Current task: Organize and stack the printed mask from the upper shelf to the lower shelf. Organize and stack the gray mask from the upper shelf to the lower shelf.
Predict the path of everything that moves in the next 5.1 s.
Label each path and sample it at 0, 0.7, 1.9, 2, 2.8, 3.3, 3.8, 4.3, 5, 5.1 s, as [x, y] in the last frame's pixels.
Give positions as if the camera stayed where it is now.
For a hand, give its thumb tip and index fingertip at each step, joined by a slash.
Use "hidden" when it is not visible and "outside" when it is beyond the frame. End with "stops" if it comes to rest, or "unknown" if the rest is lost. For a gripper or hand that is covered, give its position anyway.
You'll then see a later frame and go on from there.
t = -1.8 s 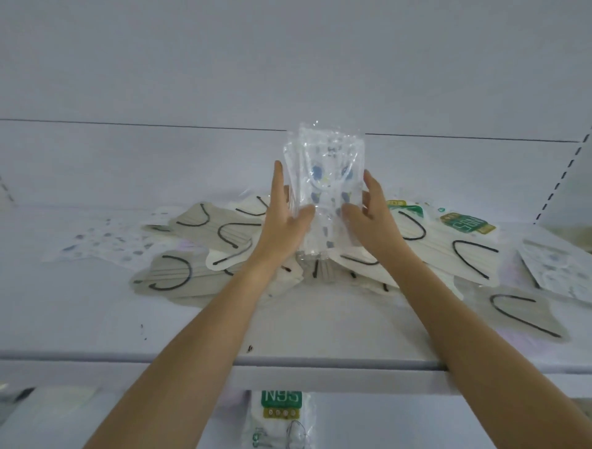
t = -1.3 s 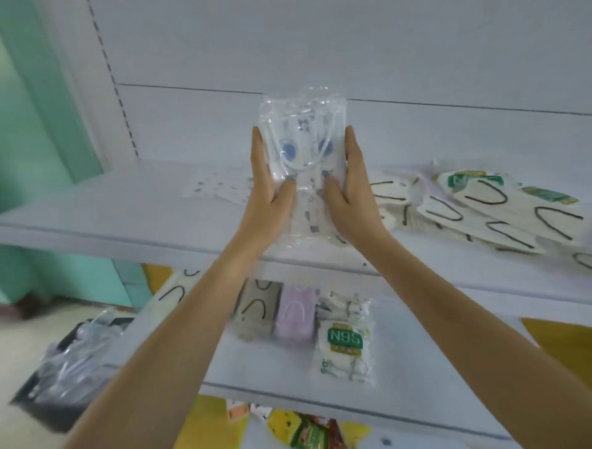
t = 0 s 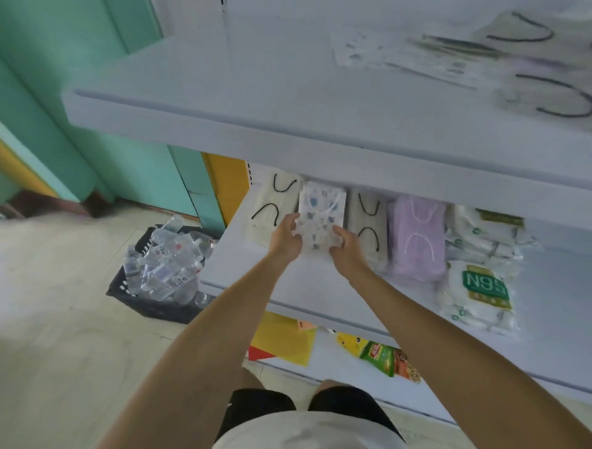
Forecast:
stack of gray masks: [546, 35] [546, 35] [546, 35] [546, 35] [546, 35] [552, 33] [467, 27] [478, 12] [523, 25] [487, 13]
left hand: [295, 237]/[297, 214] [304, 209]/[303, 198] [228, 132]/[265, 103] [296, 58]/[324, 15] [419, 34]/[406, 43] [532, 28]/[521, 16] [449, 4]/outside outside [522, 13]/outside [486, 4]/outside
right hand: [335, 249]/[335, 226] [331, 225]/[336, 205] [348, 223]/[316, 189] [400, 173]/[362, 146] outside [583, 43]/outside [544, 79]/[531, 31] outside outside outside

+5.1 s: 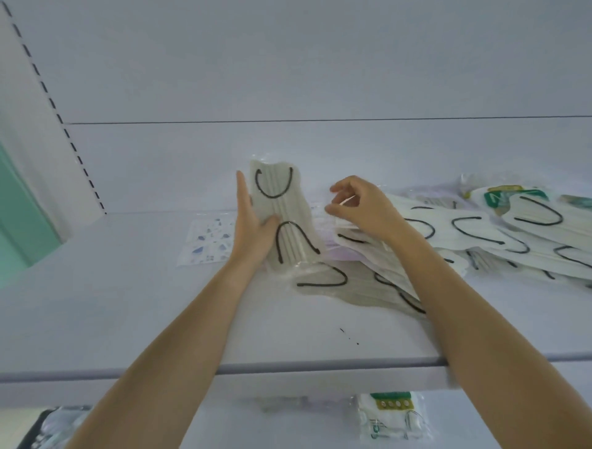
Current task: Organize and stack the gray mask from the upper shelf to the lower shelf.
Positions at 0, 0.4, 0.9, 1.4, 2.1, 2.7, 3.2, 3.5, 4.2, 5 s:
stack of gray masks: [283, 215] [241, 208] [218, 207] [218, 206] [252, 210] [277, 210] [275, 219] [281, 220] [297, 218] [289, 215]
gray mask with black loops: [361, 287] [342, 303] [331, 309] [326, 299] [320, 241] hidden hidden hidden hidden hidden
left hand: [275, 217]/[242, 171] [230, 215]/[213, 179] [206, 214]/[198, 183] [206, 215]/[199, 183] [244, 195]/[243, 181] [251, 215]/[251, 187] [248, 220]/[249, 192] [251, 219]/[259, 192] [292, 224]/[274, 182] [280, 216]/[278, 196]
right hand: [323, 205]/[328, 191] [308, 288]/[301, 250] [295, 283]/[288, 256] [295, 274]/[298, 238] [315, 202]/[318, 205] [346, 223]/[346, 230] [341, 232]/[348, 215] [349, 232]/[350, 220] [366, 208]/[376, 187] [382, 213]/[389, 218]

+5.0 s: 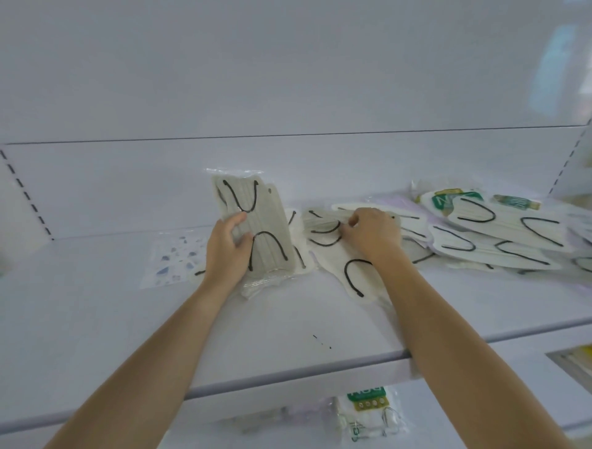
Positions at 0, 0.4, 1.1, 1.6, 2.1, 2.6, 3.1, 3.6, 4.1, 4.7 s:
stack of gray masks: [256, 228] [281, 227] [255, 217] [107, 448] outside [247, 374] [251, 368] [248, 367] [250, 377] [249, 371]
left hand: [247, 229]/[244, 210] [285, 227]/[275, 208] [245, 240]/[212, 189] outside/[32, 398] outside [228, 407]/[233, 380] [255, 393]/[245, 378] [248, 398]/[238, 375] [252, 409]/[246, 379] [286, 412]/[272, 379]
right hand: [344, 220]/[351, 224] [309, 210]/[303, 222] [277, 213]/[285, 163] [148, 433]/[135, 359] outside [273, 398]/[267, 373] [258, 388]/[263, 371] [260, 383]/[267, 365] [280, 379]/[276, 368] [289, 383]/[300, 356]

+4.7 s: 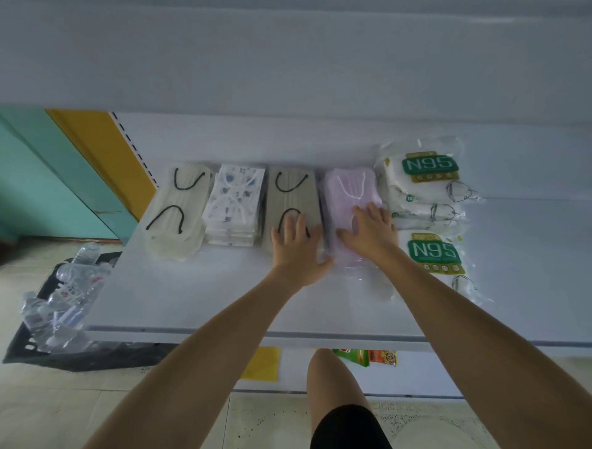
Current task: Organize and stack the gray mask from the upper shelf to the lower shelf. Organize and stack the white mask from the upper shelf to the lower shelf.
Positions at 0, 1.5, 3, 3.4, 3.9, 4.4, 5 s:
stack of gray masks: [292, 206] [305, 236] stops
left hand: [332, 257]/[319, 222] [280, 298]/[286, 242] outside outside outside outside outside
right hand: [338, 230]/[355, 205] [318, 290]/[340, 232] outside outside outside outside outside

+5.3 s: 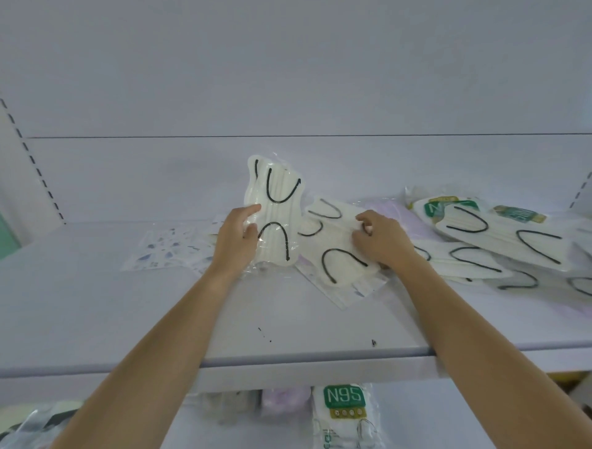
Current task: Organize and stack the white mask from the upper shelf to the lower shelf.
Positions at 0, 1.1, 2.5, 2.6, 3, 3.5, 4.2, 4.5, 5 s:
stack of white masks: [276, 211] [290, 213] [273, 217] [269, 216] [301, 217] [292, 222] [274, 212] [302, 215] [299, 177]
white mask with black loops: [330, 248] hidden [334, 241] [332, 233] [330, 215] hidden hidden hidden hidden
left hand: [251, 225]/[261, 204] [293, 232]/[286, 204] [254, 227]/[257, 201] [252, 225]/[255, 201] [297, 227]/[285, 201] [265, 232]/[274, 208] [254, 222]/[259, 204] [287, 216]/[280, 201] [280, 214]/[241, 150]
right hand: [357, 229]/[357, 216] [307, 237]/[303, 237] [337, 239]/[351, 226] [347, 231]/[353, 226] [333, 216]/[345, 212] [359, 236]/[373, 227] [388, 206]/[383, 189] [344, 220]/[340, 207] [327, 198]/[347, 148]

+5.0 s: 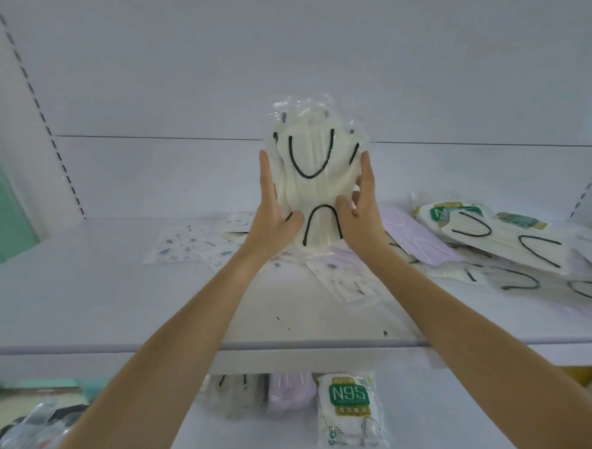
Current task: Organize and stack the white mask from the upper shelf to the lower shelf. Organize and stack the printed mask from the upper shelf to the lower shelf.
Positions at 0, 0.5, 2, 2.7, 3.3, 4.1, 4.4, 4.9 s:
stack of white masks: [315, 179] [290, 214] [127, 374] [145, 364] [137, 381] [137, 381] hidden hidden
printed mask: hidden hidden [243, 255] [243, 255] [243, 255] [256, 250] [264, 250] [201, 216]
left hand: [296, 212]/[263, 152] [272, 236]/[240, 174] [106, 397]/[111, 373] [130, 371]/[135, 353] outside/[93, 416] [224, 261]/[234, 248] [254, 252]/[251, 225] [171, 212]/[177, 193]
right hand: [341, 199]/[361, 153] [313, 227]/[328, 177] [151, 403]/[150, 378] [150, 385]/[156, 372] outside/[135, 442] [324, 282]/[330, 293] [316, 232]/[314, 238] [278, 231]/[280, 220]

